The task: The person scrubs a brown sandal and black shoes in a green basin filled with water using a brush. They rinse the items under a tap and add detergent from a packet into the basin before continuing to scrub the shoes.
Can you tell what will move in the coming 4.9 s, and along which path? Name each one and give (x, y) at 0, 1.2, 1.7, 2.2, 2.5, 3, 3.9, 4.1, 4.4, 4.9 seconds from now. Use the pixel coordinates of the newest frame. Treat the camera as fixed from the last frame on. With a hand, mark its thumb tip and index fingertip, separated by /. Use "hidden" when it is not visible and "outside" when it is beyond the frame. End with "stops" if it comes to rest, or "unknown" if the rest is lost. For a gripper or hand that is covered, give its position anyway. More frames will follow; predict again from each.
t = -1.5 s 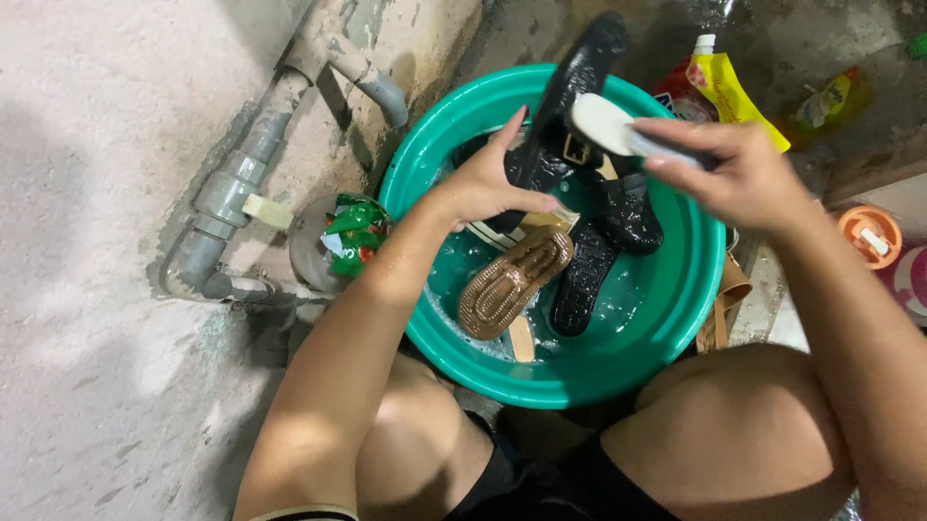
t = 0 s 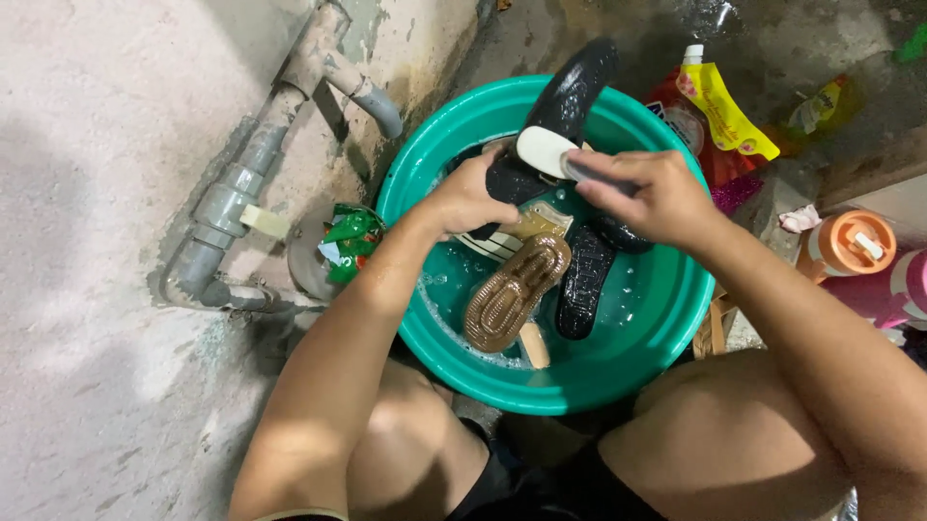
black clog with gold buckle: (550, 123) (565, 137) (553, 174) (520, 165) (514, 165) (518, 140) (500, 145) (505, 141) (505, 159) (506, 171)
white and grey scrub brush: (568, 161) (641, 96) (617, 94) (541, 175) (587, 152) (595, 184) (507, 281) (495, 295) (478, 313) (604, 155)
left hand: (518, 216)/(524, 156) (562, 240)/(542, 138) (551, 144)/(530, 109) (488, 107)/(496, 110) (469, 100)/(487, 108) (503, 95)/(496, 95) (516, 151)/(479, 98) (520, 158)/(480, 99) (519, 175)/(487, 137) (509, 182)/(497, 134)
right hand: (593, 179)/(584, 141) (628, 114)/(623, 130) (610, 122)/(623, 104) (560, 180)/(575, 156) (594, 168)/(601, 158) (581, 212)/(583, 174) (509, 256)/(518, 257) (481, 292)/(497, 297) (473, 297)/(489, 308) (631, 155)/(630, 151)

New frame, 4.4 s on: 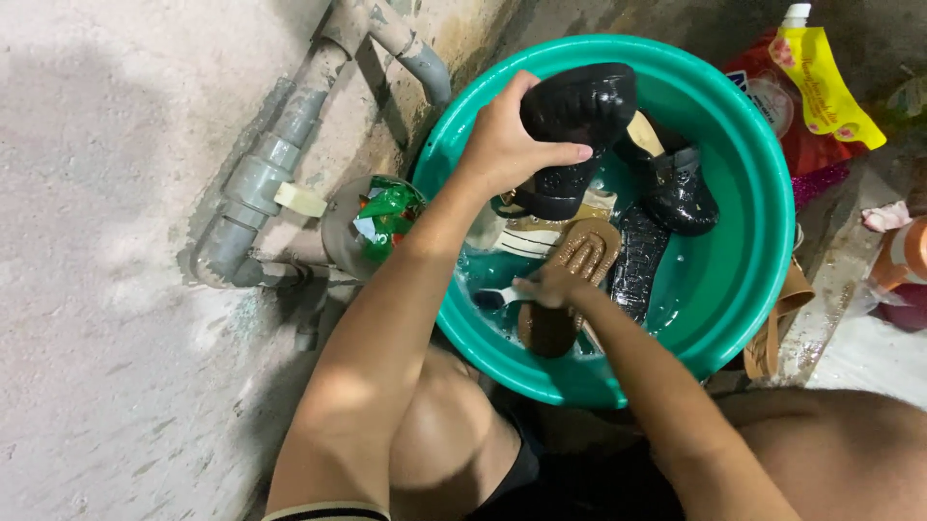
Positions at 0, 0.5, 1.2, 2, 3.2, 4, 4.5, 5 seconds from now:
black clog with gold buckle: (569, 133) (572, 147) (611, 93) (585, 155) (538, 230) (551, 205) stops
white and grey scrub brush: (514, 294) (679, 131) (663, 89) (663, 165) (685, 274) stops
red and yellow Avatar detergent pouch: (800, 104) (800, 104) (800, 104) (800, 104) (832, 87) (734, 182) (686, 118) (776, 102)
white pouch screw cap: (797, 14) (797, 14) (797, 14) (797, 14) hidden (588, 71) (532, 57) (582, 63)
left hand: (585, 153)/(551, 106) (570, 159)/(561, 101) (594, 122)/(557, 70) (551, 178)/(558, 105) (499, 206)/(551, 187) (603, 54)/(624, 81) (542, 48)/(563, 59) (595, 30)/(587, 56)
right hand: (512, 279)/(526, 289) (717, 134)/(715, 128) (719, 115)/(690, 85) (690, 183)/(690, 155) (895, 79)/(912, 98) (876, 112)/(913, 85) (691, 148)/(700, 123) (876, 93)/(881, 111)

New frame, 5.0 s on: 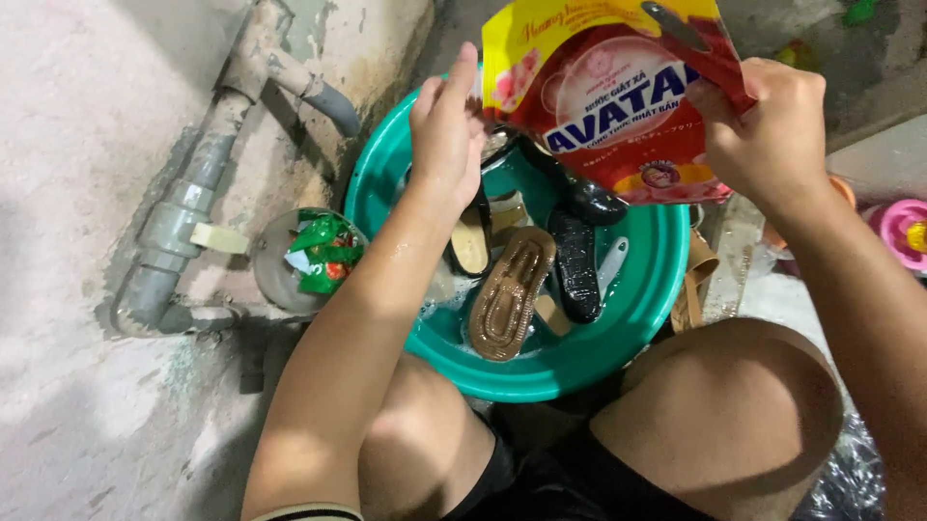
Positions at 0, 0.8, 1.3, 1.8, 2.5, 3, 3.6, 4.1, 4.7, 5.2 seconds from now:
red and yellow Avatar detergent pouch: (623, 101) (605, 148) (611, 153) (611, 165) (632, 157) (646, 164) (647, 168) (642, 178) (635, 180) (630, 188)
white pouch screw cap: (477, 87) (488, 138) (493, 144) (488, 165) (467, 160) (453, 156) (446, 157) (444, 160) (447, 165) (450, 171)
left hand: (470, 58)/(473, 80) (473, 117)/(487, 127) (498, 136)/(500, 130) (487, 119)/(490, 173) (466, 122)/(459, 167) (476, 144)/(436, 181) (469, 145)/(439, 180) (465, 148)/(438, 176) (469, 155)/(441, 175) (470, 162)/(442, 180)
right hand: (703, 86)/(711, 100) (665, 143)/(666, 144) (669, 151)/(669, 146) (667, 160)/(664, 142) (687, 145)/(699, 154) (696, 152)/(706, 156) (701, 161)/(708, 157) (691, 166)/(692, 162) (681, 166)/(688, 168) (670, 174)/(672, 170)

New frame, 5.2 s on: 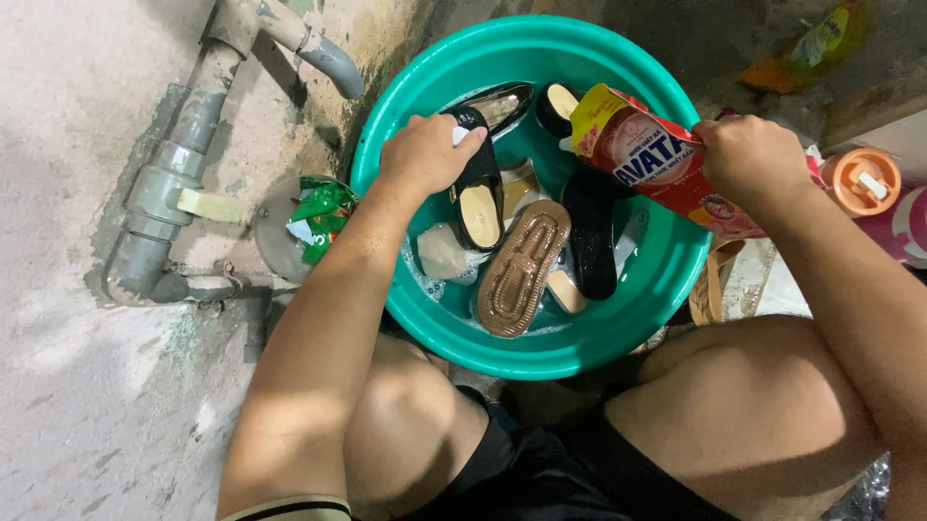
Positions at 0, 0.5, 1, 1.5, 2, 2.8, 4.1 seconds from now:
red and yellow Avatar detergent pouch: (656, 159) (656, 160) (652, 162) (649, 163) (646, 163) (642, 165) (635, 167)
left hand: (483, 127)/(452, 147) (488, 138)/(456, 157) (485, 144)/(460, 159) (485, 148)/(458, 161) (483, 148)/(456, 161) stops
right hand: (702, 144)/(705, 140) (707, 144)/(705, 145) (693, 150)/(694, 148) (676, 157)/(684, 142) (673, 155)/(680, 144) (674, 161)/(675, 144) (665, 153)/(672, 157)

